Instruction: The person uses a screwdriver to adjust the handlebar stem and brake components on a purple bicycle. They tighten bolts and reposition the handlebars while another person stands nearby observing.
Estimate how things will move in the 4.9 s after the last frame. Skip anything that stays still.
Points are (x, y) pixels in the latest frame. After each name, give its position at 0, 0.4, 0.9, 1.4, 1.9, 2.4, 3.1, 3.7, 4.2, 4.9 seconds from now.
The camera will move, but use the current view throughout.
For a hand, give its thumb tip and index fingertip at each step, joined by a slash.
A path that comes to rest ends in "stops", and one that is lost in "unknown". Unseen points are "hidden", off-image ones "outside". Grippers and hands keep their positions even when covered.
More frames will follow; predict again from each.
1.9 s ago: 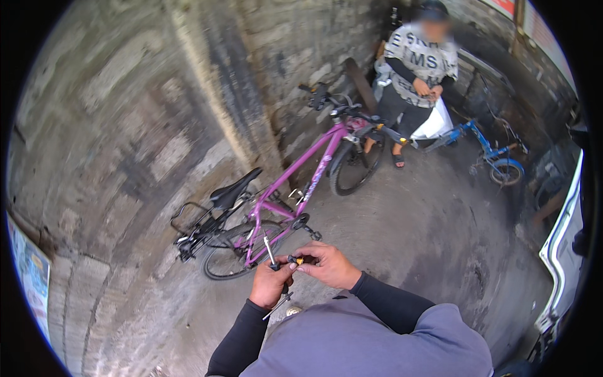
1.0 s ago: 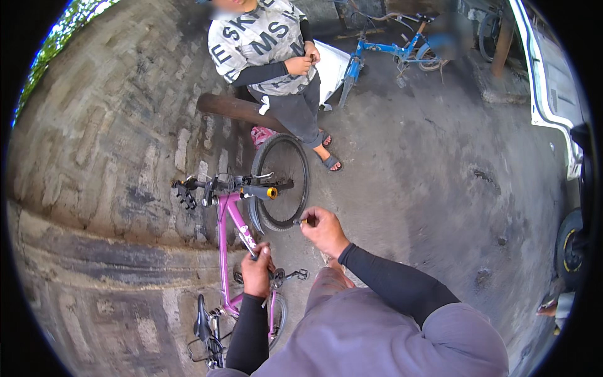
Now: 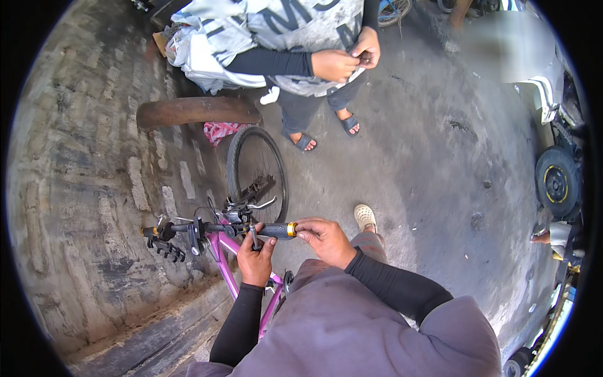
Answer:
gray-handled screwdriver with sliding T-bar: (256, 242) (256, 243) (273, 267) (344, 255) (346, 228) (337, 231) (319, 225) (333, 215) (331, 214) (327, 225)
left hand: (275, 239)/(260, 224) (271, 240)/(261, 227) (252, 253)/(262, 249) (341, 245)/(341, 247) (290, 239)/(282, 221) (287, 234)/(287, 221) (284, 235)/(286, 224) (300, 225)/(295, 217) (300, 225)/(296, 218) (296, 234)/(292, 228)
right hand: (299, 235)/(298, 228) (309, 224)/(308, 221) (308, 261)/(299, 243) (358, 253)/(345, 252) (359, 235)/(349, 220) (347, 240)/(340, 225) (334, 224)/(330, 211) (355, 217)/(348, 196) (353, 206)/(352, 202) (361, 205)/(353, 190)

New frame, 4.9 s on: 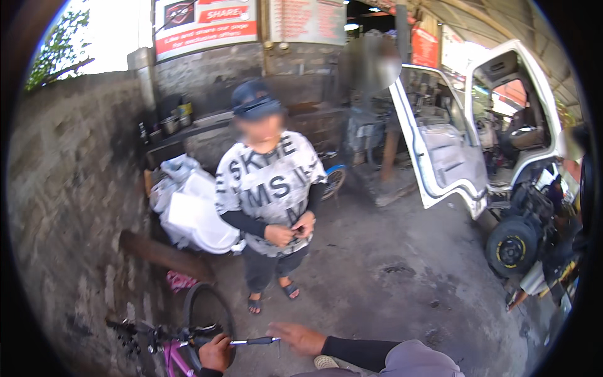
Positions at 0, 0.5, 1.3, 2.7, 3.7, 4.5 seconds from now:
left hand: (233, 346)/(230, 341) (232, 342)/(230, 337) (235, 340)/(233, 334) (230, 341)/(228, 329) stops
right hand: (280, 329)/(276, 320) (278, 342)/(272, 322) (282, 327)/(277, 330) (277, 335)/(281, 317) (273, 339)/(270, 329) (267, 337)/(274, 335)

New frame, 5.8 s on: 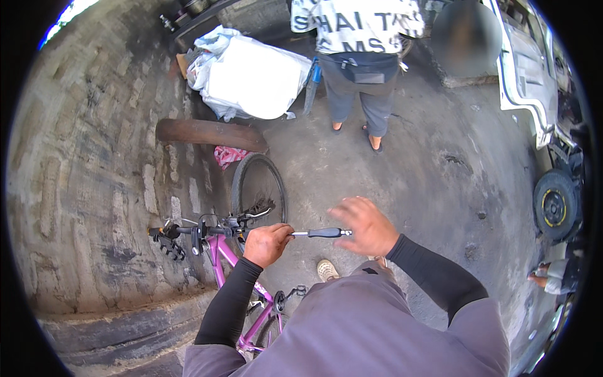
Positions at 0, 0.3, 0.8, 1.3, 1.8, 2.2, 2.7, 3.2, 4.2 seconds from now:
right hand: (342, 224)/(340, 204) (332, 236)/(336, 233) (350, 239)/(337, 223) (346, 231)/(341, 216) (348, 234)/(340, 220) (350, 229)/(345, 208) (350, 231)/(341, 211) (342, 220)/(338, 232) (356, 238)/(339, 224)

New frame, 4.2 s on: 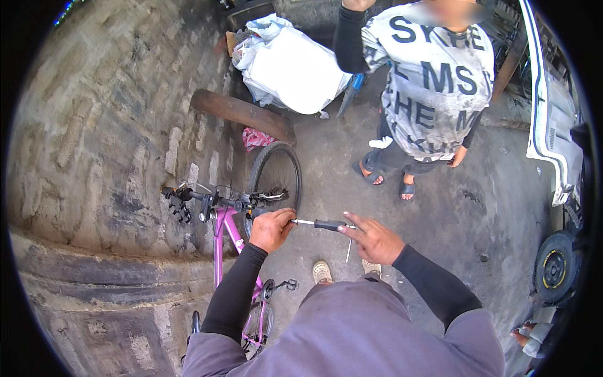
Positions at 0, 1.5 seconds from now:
gray-handled screwdriver with sliding T-bar: (325, 224) (374, 242)
left hand: (293, 223)/(293, 216) (284, 209)/(291, 213)
right hand: (357, 241)/(344, 223) (389, 236)/(386, 244)

